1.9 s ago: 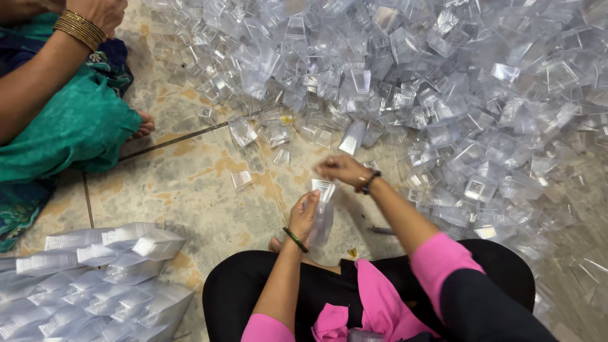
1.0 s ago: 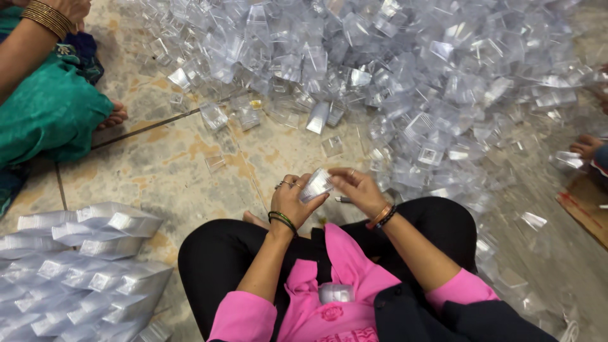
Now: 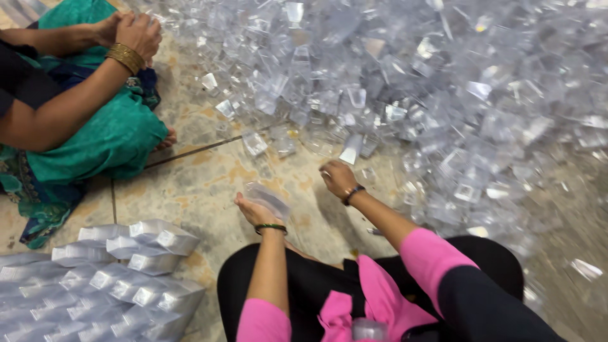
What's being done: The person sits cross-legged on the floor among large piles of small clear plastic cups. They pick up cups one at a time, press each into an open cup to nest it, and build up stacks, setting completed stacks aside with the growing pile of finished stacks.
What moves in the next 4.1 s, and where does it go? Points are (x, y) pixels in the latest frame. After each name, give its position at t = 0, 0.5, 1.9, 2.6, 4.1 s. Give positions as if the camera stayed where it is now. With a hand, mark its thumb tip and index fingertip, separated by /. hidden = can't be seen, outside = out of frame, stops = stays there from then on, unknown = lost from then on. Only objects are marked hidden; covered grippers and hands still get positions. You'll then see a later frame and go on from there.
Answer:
stack of clear plastic cups: (267, 200) (297, 205) (281, 185) (334, 222) (359, 315)
clear plastic cup: (284, 145) (284, 145) (280, 132) hidden hidden
left hand: (233, 196)/(235, 187) (283, 177)/(286, 180) (269, 171)/(271, 168) (340, 205)/(331, 195) (341, 310)/(367, 285)
right hand: (318, 171)/(316, 168) (281, 149)/(282, 147) (262, 126)/(273, 133) (354, 197)/(347, 192) (417, 327)/(405, 291)

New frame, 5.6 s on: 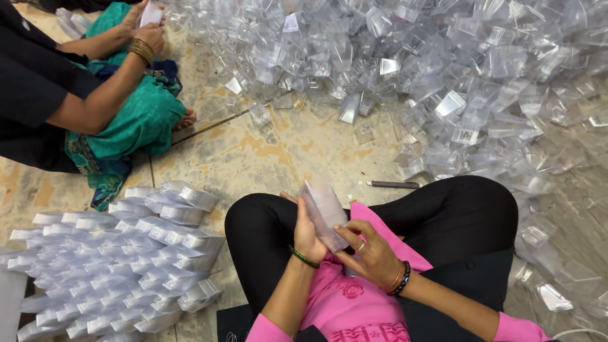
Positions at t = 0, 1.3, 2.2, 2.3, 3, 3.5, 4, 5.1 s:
stack of clear plastic cups: (326, 216) hidden (200, 294) stops
stack of clear plastic cups: hidden (360, 156) (347, 171) (340, 177) (337, 179) (339, 179) (331, 193) (311, 252)
left hand: (297, 198)/(319, 187) (220, 68)/(202, 59) (313, 144)/(336, 147) (325, 157)/(345, 160) (344, 181)/(340, 169) (345, 184)/(340, 174) (340, 191)/(333, 176) (310, 232)/(317, 236)
right hand: (340, 255)/(339, 225) (351, 156)/(355, 150) (355, 163)/(349, 161) (349, 172)/(344, 166) (351, 182)/(349, 178) (350, 183)/(348, 182) (364, 191)/(359, 188) (369, 228)/(372, 215)

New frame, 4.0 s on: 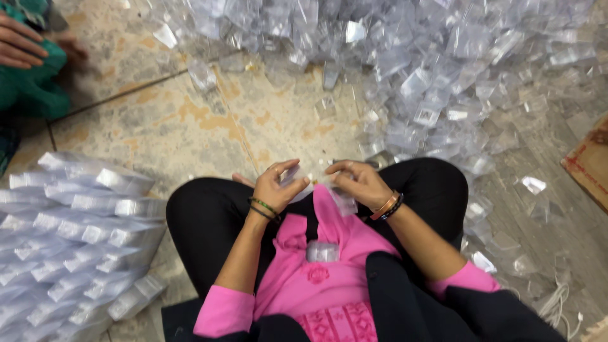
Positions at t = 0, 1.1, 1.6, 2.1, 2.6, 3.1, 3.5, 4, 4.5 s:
stack of clear plastic cups: (296, 182) (272, 243) (224, 246) (214, 197) (219, 179) (296, 255) (269, 155) (292, 161) (292, 163)
left hand: (307, 180)/(299, 162) (273, 226)/(280, 229) (206, 238)/(218, 226) (212, 182)/(217, 185) (220, 165)/(226, 159) (306, 250)/(308, 246) (263, 146)/(270, 135) (295, 164)/(287, 143) (297, 167)/(294, 148)
right hand: (335, 180)/(328, 176) (335, 215)/(337, 201) (410, 225)/(418, 220) (414, 180)/(415, 170) (381, 167)/(383, 151) (392, 212)/(394, 210) (343, 144)/(345, 124) (309, 147)/(306, 136) (305, 166)/(302, 163)

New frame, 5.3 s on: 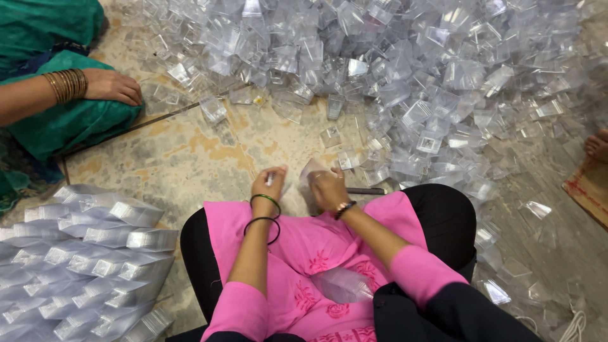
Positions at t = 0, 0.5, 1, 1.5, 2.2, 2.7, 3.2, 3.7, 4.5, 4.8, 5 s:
stack of clear plastic cups: (313, 181) hidden hidden hidden hidden (299, 197) stops
small stack of clear plastic cups: hidden hidden hidden hidden hidden hidden (271, 168) (268, 166) (322, 199) (318, 227) (332, 250)
left hand: (285, 168)/(283, 169) (300, 190)/(295, 168) (302, 192)/(304, 175) (310, 194)/(297, 166) (297, 183)/(283, 165) (294, 194)/(300, 184) (283, 160)/(280, 158) (275, 154)/(271, 155) (309, 190)/(323, 184) (308, 217)/(316, 208) (320, 231)/(333, 228)
right hand: (308, 185)/(309, 179) (339, 160)/(343, 152) (323, 188)/(314, 184) (336, 173)/(331, 167) (319, 179)/(316, 173) (336, 172)/(336, 165) (294, 147)/(290, 144) (273, 106)/(266, 100) (326, 198)/(327, 187) (326, 224)/(323, 209) (330, 232)/(330, 216)

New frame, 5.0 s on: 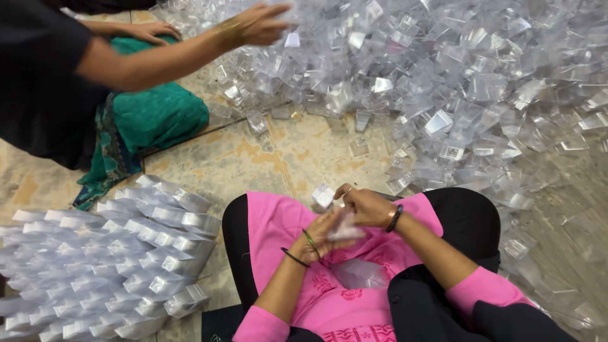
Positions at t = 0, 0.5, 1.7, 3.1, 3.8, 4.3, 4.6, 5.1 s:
small stack of clear plastic cups: (345, 228) (327, 208) (329, 203) hidden (306, 164) (329, 174) (322, 184) (328, 195)
clear plastic cup: hidden (350, 177) (350, 177) (339, 167) hidden hidden hidden hidden
left hand: (335, 208)/(347, 210) (310, 189)/(328, 187) (331, 210)/(331, 189) (326, 190)/(332, 185) (301, 149)/(301, 148) (323, 163)/(329, 160) (308, 168)/(323, 168) (328, 203)/(329, 181)
right hand: (346, 214)/(346, 200) (341, 217)/(340, 195) (347, 216)/(340, 198) (339, 172)/(340, 162) (339, 121)/(334, 120) (332, 166)/(329, 163) (335, 182)/(330, 174) (341, 212)/(336, 198)

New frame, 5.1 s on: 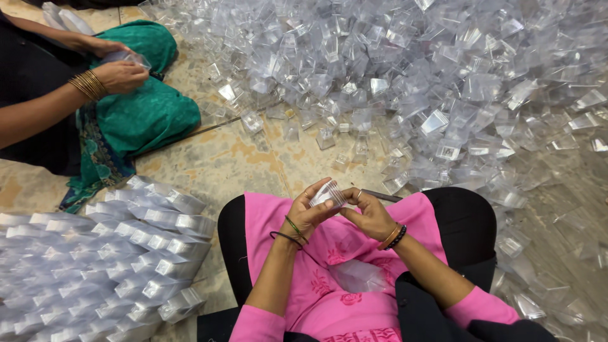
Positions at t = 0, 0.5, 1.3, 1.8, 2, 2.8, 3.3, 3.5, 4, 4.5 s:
stack of clear plastic cups: (327, 201) (327, 201) (327, 201) (331, 192) (344, 177) (342, 208) (333, 240) (301, 187) (278, 170) (291, 176)
small stack of clear plastic cups: (328, 196) (328, 208) (346, 179) hidden hidden hidden hidden hidden hidden hidden
left hand: (328, 203)/(328, 182) (317, 200)/(327, 186) (312, 204)/(303, 179) (341, 193)/(334, 182) (326, 163)/(340, 167) (332, 220)/(333, 193) (326, 212)/(344, 202) (287, 168)/(299, 160) (247, 149)/(259, 146) (264, 151)/(277, 152)
right hand: (340, 212)/(335, 198) (337, 219)/(331, 205) (352, 191)/(349, 184) (344, 182)/(338, 176) (365, 169)/(362, 165) (366, 221)/(361, 191) (351, 234)/(343, 218) (354, 169)/(354, 158) (305, 135)/(303, 132) (280, 129)/(280, 118)

